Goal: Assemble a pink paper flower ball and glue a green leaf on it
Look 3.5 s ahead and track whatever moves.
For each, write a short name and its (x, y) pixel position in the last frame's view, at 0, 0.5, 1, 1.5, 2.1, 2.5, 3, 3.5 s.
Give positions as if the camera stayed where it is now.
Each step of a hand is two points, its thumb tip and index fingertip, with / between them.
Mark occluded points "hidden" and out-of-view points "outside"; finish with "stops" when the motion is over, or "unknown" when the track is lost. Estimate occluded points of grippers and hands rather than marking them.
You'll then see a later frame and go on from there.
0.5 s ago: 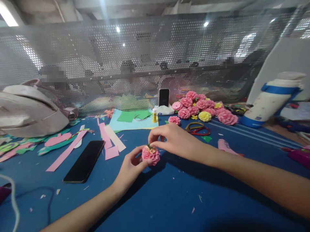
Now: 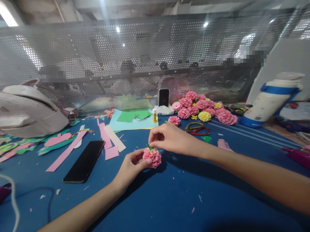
pink paper flower ball: (152, 158) (152, 158) (149, 154) (149, 154) (151, 155) (151, 152) (149, 150) (148, 149)
small green paper leaf: (150, 148) (149, 147) (145, 142) (143, 141) (145, 145) (150, 148) (151, 144) (152, 144)
left hand: (154, 158)/(155, 151) (154, 157)/(155, 151) (147, 152)/(152, 149) (144, 151)/(152, 146) (150, 157)/(151, 154) (152, 158)/(150, 145) (149, 153)/(147, 143) (149, 152)/(147, 142)
right hand: (156, 143)/(151, 147) (154, 144)/(151, 147) (151, 133)/(147, 134) (161, 139)/(151, 128) (203, 119)/(220, 143) (225, 122)/(232, 142) (207, 140)/(206, 141) (209, 141)/(209, 143)

